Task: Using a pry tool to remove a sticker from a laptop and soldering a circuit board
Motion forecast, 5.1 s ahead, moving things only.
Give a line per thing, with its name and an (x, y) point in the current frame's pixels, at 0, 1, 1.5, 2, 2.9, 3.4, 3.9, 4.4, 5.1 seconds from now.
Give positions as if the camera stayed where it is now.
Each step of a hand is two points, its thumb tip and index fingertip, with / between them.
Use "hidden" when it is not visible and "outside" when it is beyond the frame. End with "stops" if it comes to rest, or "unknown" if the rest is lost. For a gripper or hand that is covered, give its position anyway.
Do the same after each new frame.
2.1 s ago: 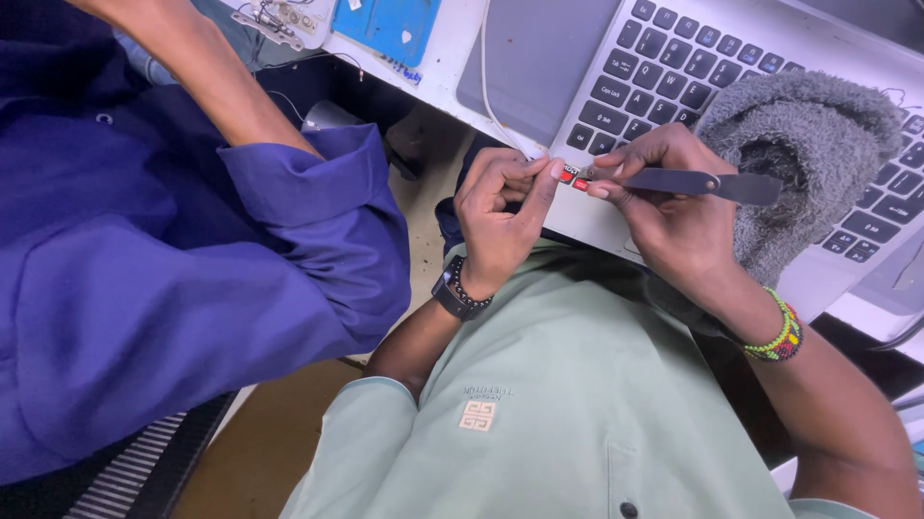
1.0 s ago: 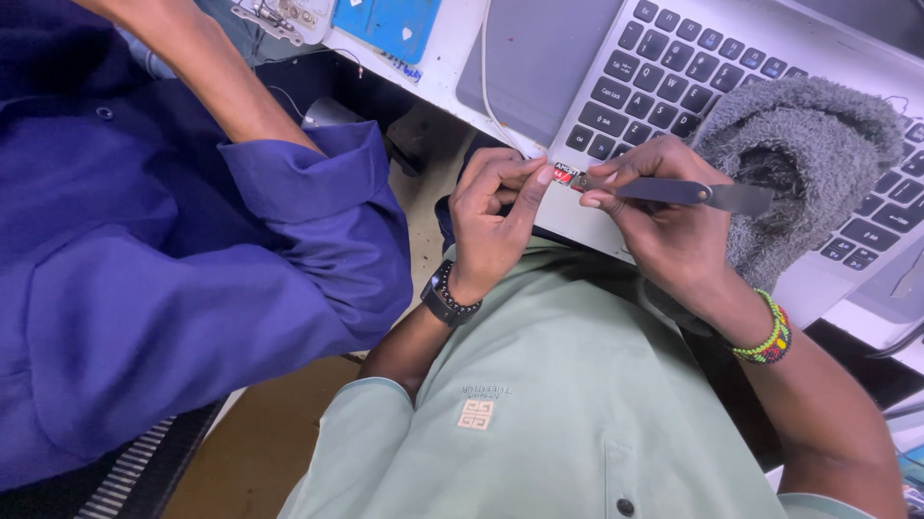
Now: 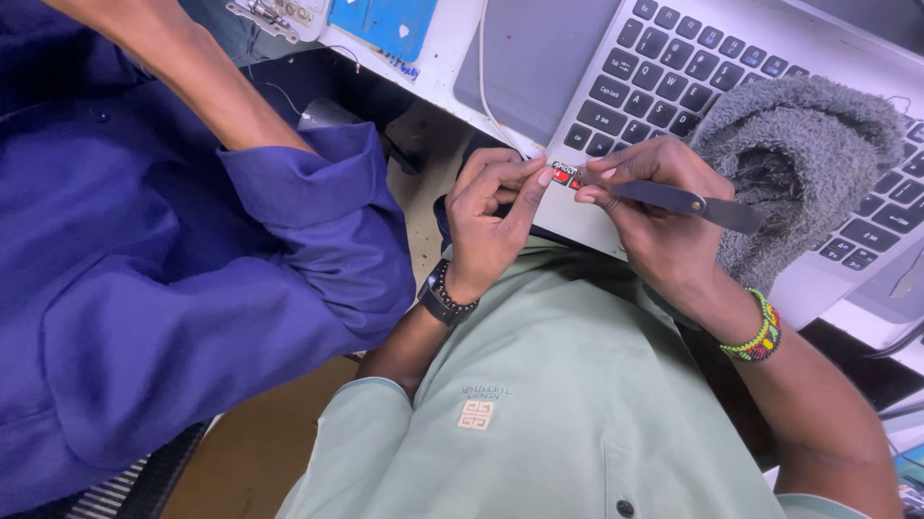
metal scalpel pry tool: (668, 198) (698, 176) (791, 225) (910, 325) (907, 368) outside outside outside (742, 194)
red and black AMD sticker with white backing: (563, 173) (566, 164) (560, 196) (687, 284) (847, 348) outside outside outside hidden
left hand: (542, 176)/(540, 162) (545, 178)/(546, 169) (541, 195)/(546, 187) (646, 239)/(670, 266) (829, 310)/(817, 329) (793, 257)/(822, 271) (671, 198)/(699, 199) (557, 188)/(570, 169) (619, 187)/(605, 114)
right hand: (576, 186)/(615, 186) (596, 182)/(641, 165) (670, 217)/(723, 205) (800, 311)/(836, 285) (799, 330)/(815, 318) outside outside outside (681, 193)/(726, 182)

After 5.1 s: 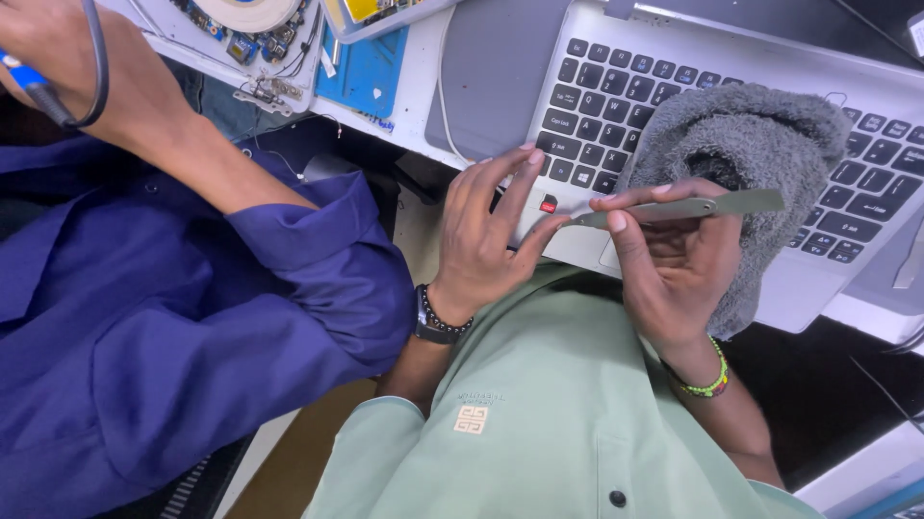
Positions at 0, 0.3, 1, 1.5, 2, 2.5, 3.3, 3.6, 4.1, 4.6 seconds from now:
metal scalpel pry tool: (676, 209) (677, 193) (640, 235) (635, 232) (608, 276) (624, 263) (618, 256) (633, 244) (616, 233) (618, 234)
left hand: (571, 212)/(539, 152) (529, 207)/(548, 153) (571, 239)/(551, 131) (568, 223)/(539, 133) (562, 222)/(536, 135) (551, 221)/(535, 139) (543, 222)/(534, 139) (527, 223)/(536, 140) (521, 217)/(535, 140) (524, 215)/(536, 139)
right hand: (621, 213)/(660, 199) (624, 191)/(662, 179) (576, 202)/(600, 217) (594, 213)/(613, 223) (570, 243)/(577, 250) (576, 227)/(598, 247) (581, 217)/(575, 225) (578, 212)/(584, 222) (592, 202)/(583, 218) (602, 206)/(584, 217)

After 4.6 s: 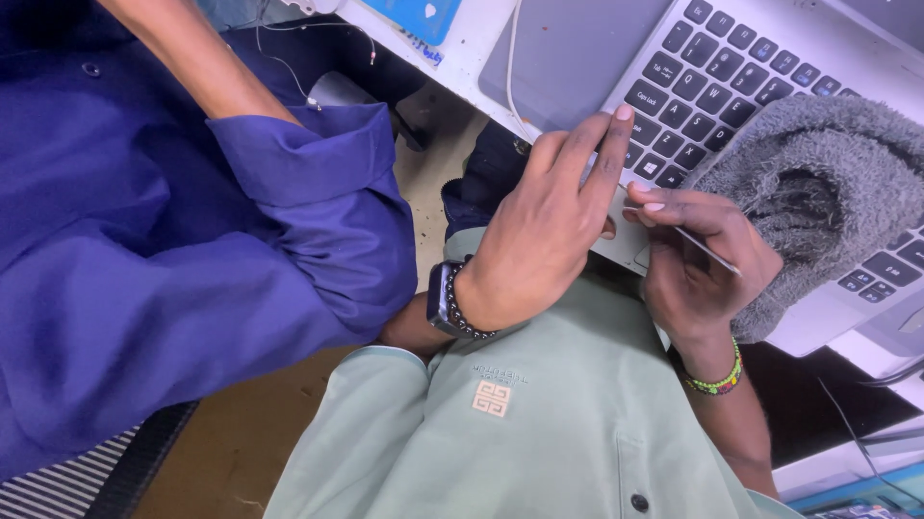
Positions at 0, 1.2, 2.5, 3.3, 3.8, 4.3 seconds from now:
metal scalpel pry tool: (690, 238) (711, 243) (703, 251) (724, 188) (690, 225) (680, 196)
left hand: (571, 192)/(623, 109) (595, 201)/(626, 112) (590, 198)/(626, 109) (578, 178)/(619, 109) (586, 171)/(618, 111) (571, 179)/(621, 114)
right hand: (674, 202)/(656, 213) (658, 196)/(662, 210) (645, 196)/(668, 207) (632, 173)/(682, 170) (637, 181)/(655, 192) (643, 165)/(630, 179)

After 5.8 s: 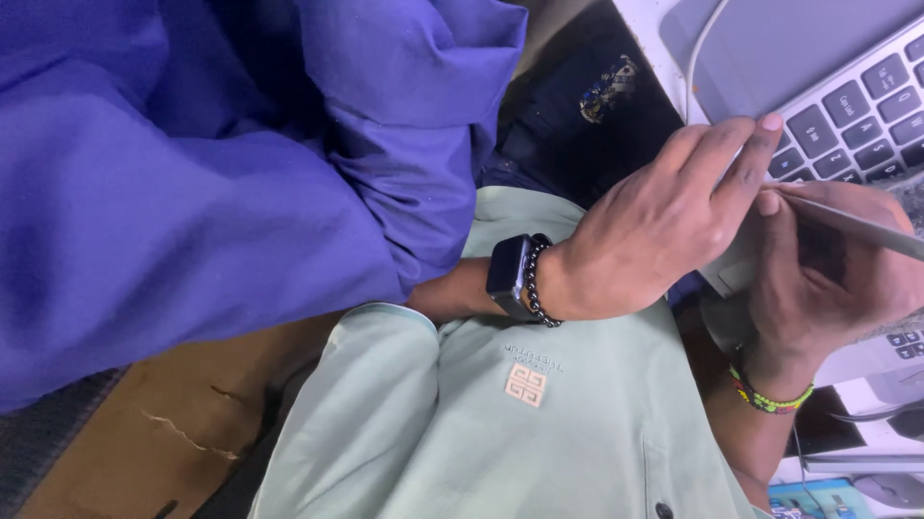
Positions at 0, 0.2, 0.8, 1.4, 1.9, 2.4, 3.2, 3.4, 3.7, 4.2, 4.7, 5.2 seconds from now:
metal scalpel pry tool: (852, 226) (869, 260) outside (856, 440) (857, 407) (867, 394) outside (845, 352) (862, 323) outside (903, 297) outside
left hand: (754, 175)/(771, 115) (716, 170)/(774, 125) (735, 249)/(792, 158) (763, 259)/(779, 200) (822, 334)/(834, 333) (863, 362)/(917, 338) (880, 341)/(881, 343) (894, 391)/(894, 371) outside/(903, 416) (891, 344)/(876, 336) (809, 251)/(759, 273) (772, 184)/(864, 166)
right hand: (779, 178)/(787, 193) (787, 217)/(827, 225) (917, 356)/outside (808, 348)/(827, 366) (792, 333)/(813, 332) (811, 331)/(828, 331) outside/(880, 353) (840, 373)/(850, 335) (823, 343)/(885, 329) (856, 280)/(875, 217) (818, 288)/(829, 255) (799, 215)/(846, 204)

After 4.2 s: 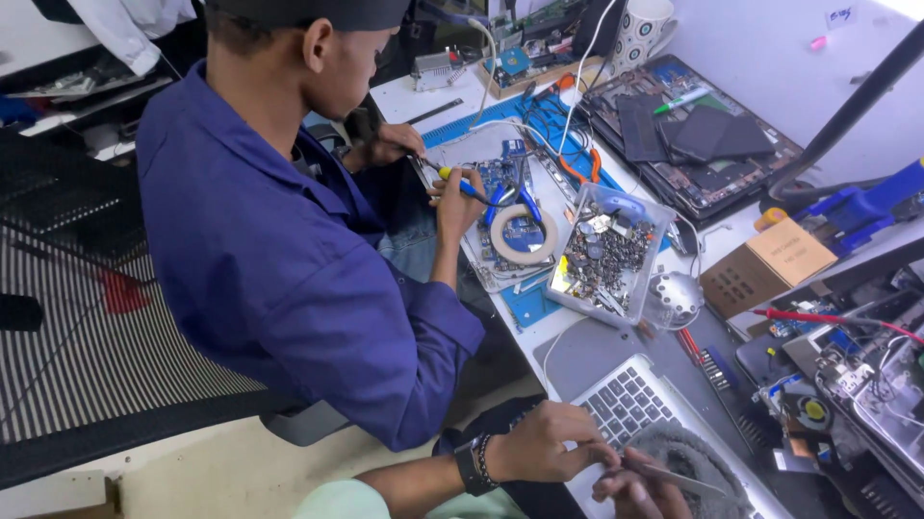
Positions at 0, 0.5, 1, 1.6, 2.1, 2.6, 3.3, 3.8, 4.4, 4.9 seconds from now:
metal scalpel pry tool: (671, 479) (645, 480) (642, 446) (632, 444) (608, 431) (598, 434) (600, 436) (597, 446) (601, 450) (603, 441)
left hand: (616, 457)/(615, 462) (591, 441)/(573, 451) (570, 410)/(595, 398) (568, 411)/(599, 399) (562, 416)/(597, 403) (561, 421)/(596, 404) stops
right hand: (635, 489)/(629, 451) (608, 474)/(609, 458) (590, 435)/(605, 429) (596, 432)/(604, 422) (596, 428)/(597, 431) (591, 429)/(597, 429) stops

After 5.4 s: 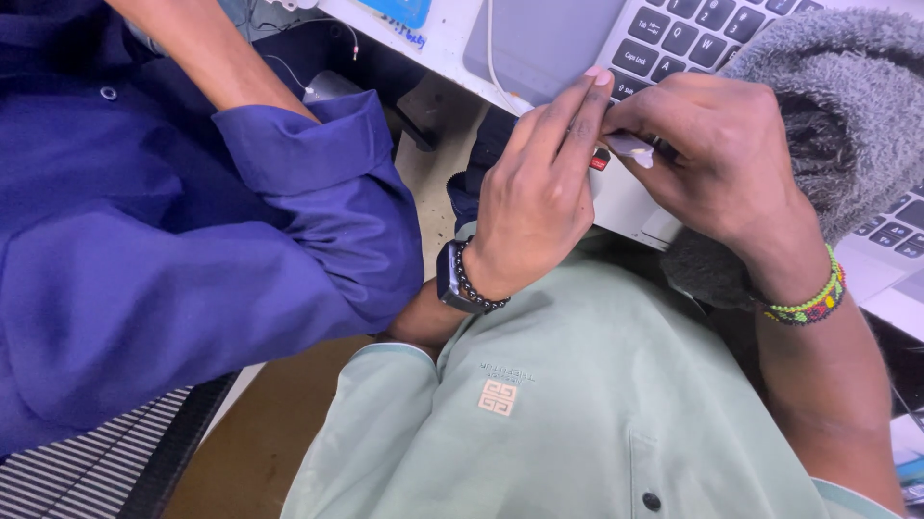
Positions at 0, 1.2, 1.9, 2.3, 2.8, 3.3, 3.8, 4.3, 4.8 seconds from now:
metal scalpel pry tool: (630, 147) (718, 173) (831, 108) (740, 123) (701, 158) (686, 144) (702, 174) (684, 189) (684, 156)
left hand: (553, 155)/(606, 79) (621, 154)/(623, 127) (643, 169)/(653, 162) (588, 128)/(597, 102) (571, 134)/(589, 110) (573, 133)/(592, 110) (570, 138)/(593, 111) (574, 140)/(597, 113) (560, 148)/(605, 120)
right hand: (619, 121)/(609, 125) (701, 168)/(693, 166) (697, 151)/(729, 117) (635, 125)/(669, 141) (620, 135)/(637, 146) (612, 149)/(617, 157) (623, 135)/(636, 147) (623, 148)/(618, 158) (605, 155)/(625, 165)

